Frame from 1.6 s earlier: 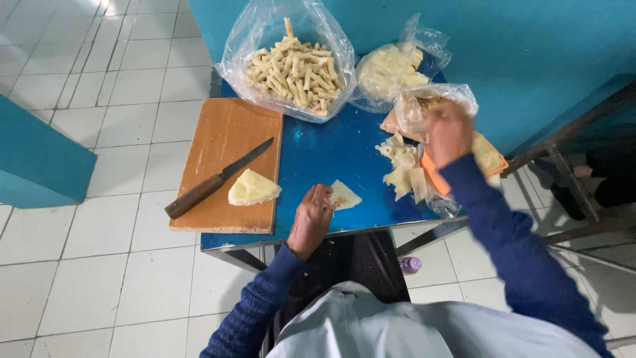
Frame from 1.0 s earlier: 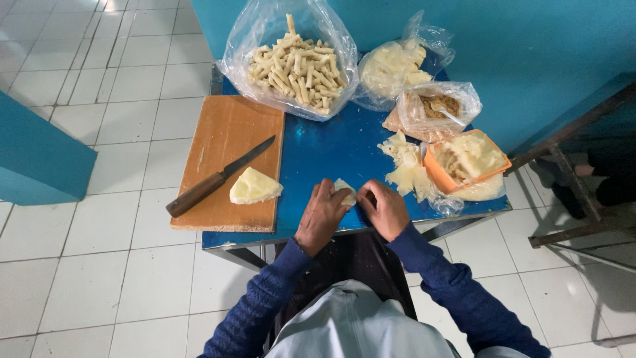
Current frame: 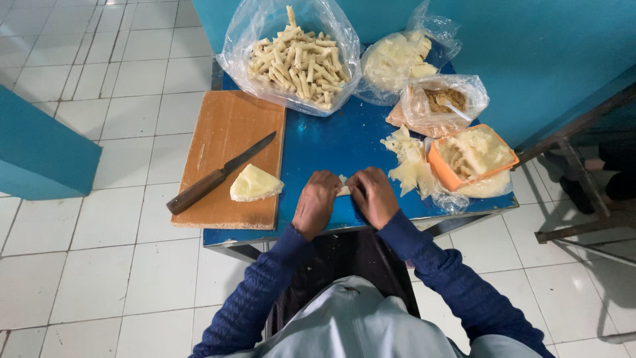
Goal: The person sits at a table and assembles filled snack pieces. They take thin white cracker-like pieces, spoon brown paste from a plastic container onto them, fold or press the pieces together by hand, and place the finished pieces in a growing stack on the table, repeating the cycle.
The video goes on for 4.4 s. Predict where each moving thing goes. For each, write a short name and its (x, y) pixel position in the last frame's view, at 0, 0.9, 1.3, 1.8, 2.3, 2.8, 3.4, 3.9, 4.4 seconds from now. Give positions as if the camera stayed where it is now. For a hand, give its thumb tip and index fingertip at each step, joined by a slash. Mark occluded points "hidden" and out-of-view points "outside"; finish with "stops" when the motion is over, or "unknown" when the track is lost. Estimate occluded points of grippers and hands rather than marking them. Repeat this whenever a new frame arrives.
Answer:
wedge-shaped stack of wrappers: (255, 184) (255, 184) (255, 184) (255, 184) (255, 184) (259, 183) (310, 185) (320, 200) (319, 201)
thin pale pastry wrapper: (344, 188) (344, 185) (344, 184) (339, 180) (341, 173) hidden hidden hidden hidden
thin pale pastry wrapper: hidden hidden hidden hidden hidden hidden (320, 180) (345, 187) (336, 160)
left hand: (337, 188)/(337, 186) (340, 189)/(337, 188) (337, 191)/(336, 185) (318, 186)/(318, 179) (244, 190)/(227, 183) (252, 186)/(237, 183) (318, 186)/(301, 169) (311, 191)/(318, 180) (296, 198)/(312, 186)
right hand: (351, 186)/(352, 184) (346, 189)/(349, 186) (349, 189)/(350, 183) (353, 186)/(342, 168) (348, 179)/(337, 157) (277, 164)/(273, 154) (333, 180)/(326, 174) (352, 177)/(349, 178) (343, 170)/(339, 159)

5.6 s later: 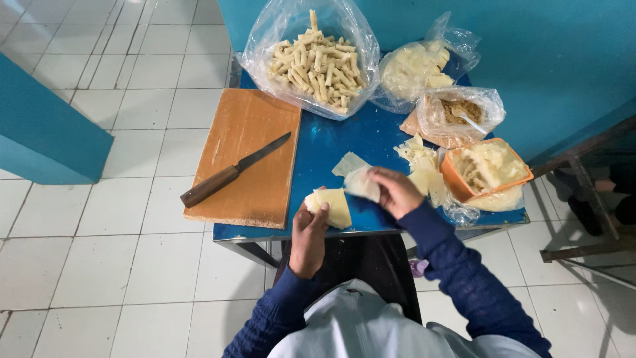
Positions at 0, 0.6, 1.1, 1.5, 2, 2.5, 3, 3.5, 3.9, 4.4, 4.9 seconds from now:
wedge-shaped stack of wrappers: (330, 207) (325, 207) (329, 205) (331, 207) (328, 206) (264, 192) stops
thin pale pastry wrapper: (363, 184) (348, 173) stops
thin pale pastry wrapper: hidden hidden hidden (346, 195) (416, 175) (358, 213) (362, 211) (367, 210) stops
left hand: (325, 205)/(326, 189) (306, 204)/(319, 194) (310, 202)/(321, 188) (324, 205)/(325, 187) (316, 206)/(321, 192) (267, 191)/(243, 166) (351, 233)/(359, 211) (370, 241)/(370, 210) (371, 242)/(371, 210) stops
right hand: (376, 176)/(370, 176) (353, 182)/(353, 178) (348, 190)/(346, 185) (350, 192)/(349, 191) (434, 175)/(434, 169) (382, 214)/(373, 203) (373, 203)/(378, 199) (388, 200)/(389, 190) (452, 193)/(460, 182) (458, 193)/(473, 183) (465, 195)/(475, 190)

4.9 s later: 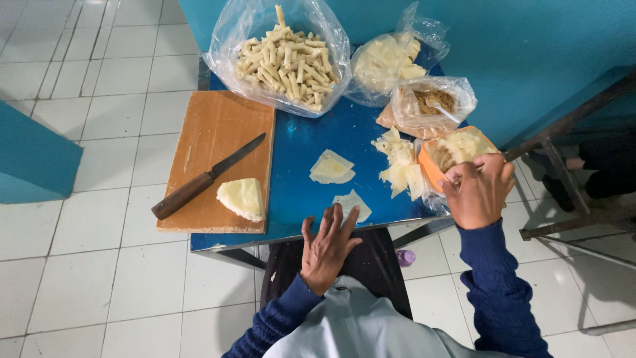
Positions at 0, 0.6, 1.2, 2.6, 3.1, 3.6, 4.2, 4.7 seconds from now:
white plastic spoon: (445, 112) (445, 112) (445, 112) (445, 112) (445, 108) (444, 104) (458, 108) (456, 107)
left hand: (359, 241)/(356, 206) (361, 246)/(356, 214) (361, 248)/(357, 213) (359, 246)/(355, 212) (359, 245)/(358, 213) (358, 246)/(357, 215) (333, 222)/(322, 217) (330, 218)/(326, 217)
right hand: (445, 183)/(454, 178) (364, 207)/(339, 192) (387, 204)/(350, 191) (383, 204)/(354, 187) (437, 129)/(424, 124) (449, 109)/(449, 107) (467, 109)/(463, 108) (461, 105)/(457, 106)

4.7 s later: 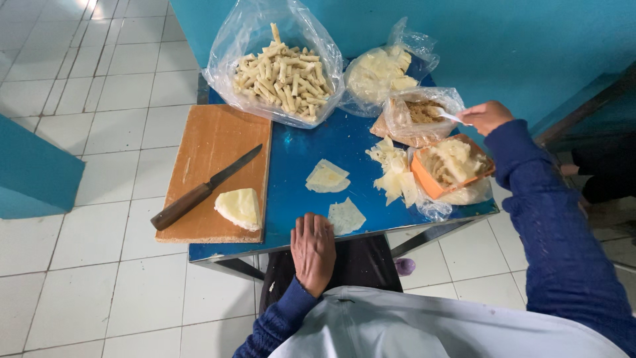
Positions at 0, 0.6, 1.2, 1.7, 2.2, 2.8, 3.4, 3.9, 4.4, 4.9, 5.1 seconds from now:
white plastic spoon: (449, 116) (369, 194) (361, 213) (370, 206) (434, 113) (432, 120) stops
left hand: (328, 227)/(324, 226) (331, 226)/(325, 219) (335, 224)/(329, 214) (340, 226)/(331, 214) (342, 235)/(336, 215) (340, 229)/(335, 216) (347, 239)/(339, 217) (346, 240)/(340, 219) (335, 221)/(338, 217) (342, 226)/(340, 222) (342, 221)/(339, 220)
right hand: (454, 114)/(450, 114) (390, 195)/(384, 197) (384, 213)/(374, 209) (390, 205)/(385, 203) (429, 120)/(434, 122) (369, 221)/(364, 215) (361, 225)/(351, 210) (355, 226)/(353, 219) (352, 212)/(349, 210) (351, 225)/(350, 216) (350, 224)/(351, 218)

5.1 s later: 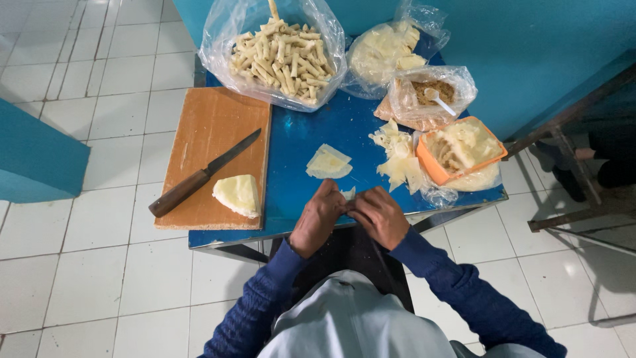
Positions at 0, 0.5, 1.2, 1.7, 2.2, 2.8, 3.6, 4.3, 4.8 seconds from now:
left hand: (345, 207)/(342, 206) (342, 201)/(340, 198) (338, 200)/(339, 187) (343, 196)/(341, 191) (345, 204)/(344, 194) (344, 206)/(343, 197) stops
right hand: (353, 210)/(354, 204) (352, 206)/(353, 197) (362, 200)/(351, 189) (357, 195)/(352, 187) (360, 202)/(352, 190) (358, 209)/(351, 193) (358, 213)/(360, 193) (429, 182)/(424, 169) (369, 210)/(360, 199)

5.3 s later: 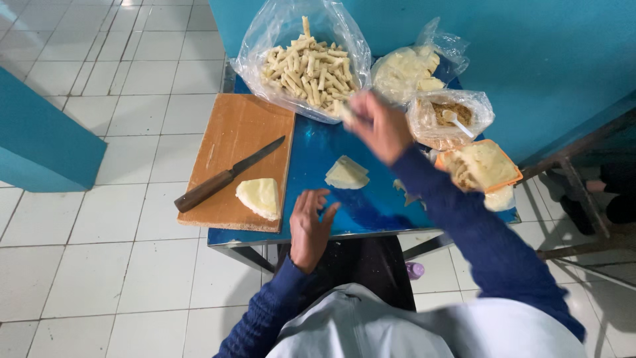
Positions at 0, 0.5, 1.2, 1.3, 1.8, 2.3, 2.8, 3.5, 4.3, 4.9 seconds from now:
white plastic spoon: (458, 123) (458, 123) (458, 123) (458, 123) (458, 123) (458, 123) (458, 123) (453, 118) (466, 120) (374, 157)
left hand: (336, 206)/(327, 194) (330, 181)/(321, 171) (342, 199)/(341, 178) (342, 200)/(341, 178) (348, 199)/(346, 180) (348, 198)/(347, 181) (348, 197)/(347, 180) (346, 191)/(346, 178) (329, 183)/(325, 182) (332, 182)/(330, 180)
right hand: (347, 123)/(355, 106) (477, 155)/(461, 150) (458, 176)/(449, 172) (456, 178)/(449, 175) (389, 177)/(365, 171) (373, 171)/(352, 163) (374, 157)/(347, 147) (459, 124)/(461, 120) (465, 118)/(468, 120) (383, 158)/(379, 159)

